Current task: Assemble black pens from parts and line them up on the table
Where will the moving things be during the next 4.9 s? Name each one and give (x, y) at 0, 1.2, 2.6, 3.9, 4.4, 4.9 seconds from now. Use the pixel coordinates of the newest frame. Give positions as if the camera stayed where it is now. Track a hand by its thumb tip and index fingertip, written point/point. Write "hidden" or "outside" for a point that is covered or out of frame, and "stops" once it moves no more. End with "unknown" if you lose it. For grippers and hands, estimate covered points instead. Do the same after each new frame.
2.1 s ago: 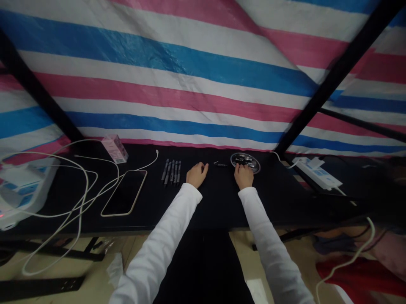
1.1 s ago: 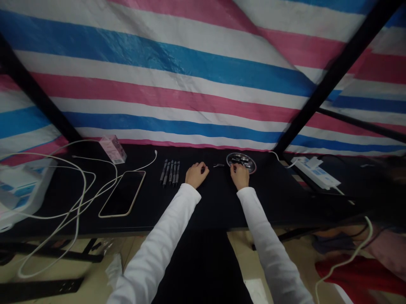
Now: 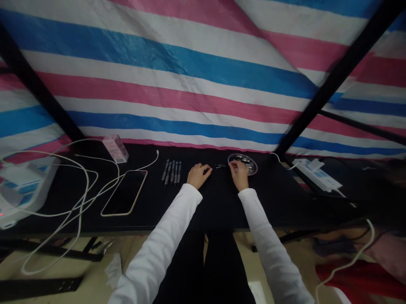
right hand: (231, 164)/(230, 164) (225, 168)/(220, 162) (225, 169)/(220, 167) (220, 169)/(219, 166) (223, 168)/(221, 166) (223, 167)/(223, 175)

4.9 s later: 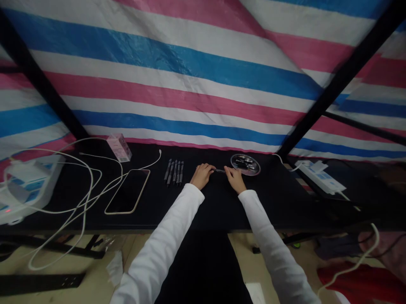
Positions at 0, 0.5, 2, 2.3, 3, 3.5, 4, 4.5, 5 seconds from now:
translucent black pen barrel: (219, 171) (218, 168) (219, 169) (218, 171) (216, 163) (209, 166) (197, 162) (196, 165) (197, 166)
left hand: (213, 171)/(216, 170) (212, 169)/(215, 169) (213, 171)/(217, 169) (213, 171)/(216, 169) (204, 162)/(204, 156) (208, 165)/(201, 159) (196, 159)/(194, 155) (196, 157)/(195, 149) (196, 156)/(197, 152)
right hand: (225, 168)/(225, 176) (224, 170)/(224, 171) (224, 171)/(223, 170) (224, 170)/(227, 178) (227, 165)/(224, 174) (217, 174)/(215, 180) (219, 171)/(215, 180) stops

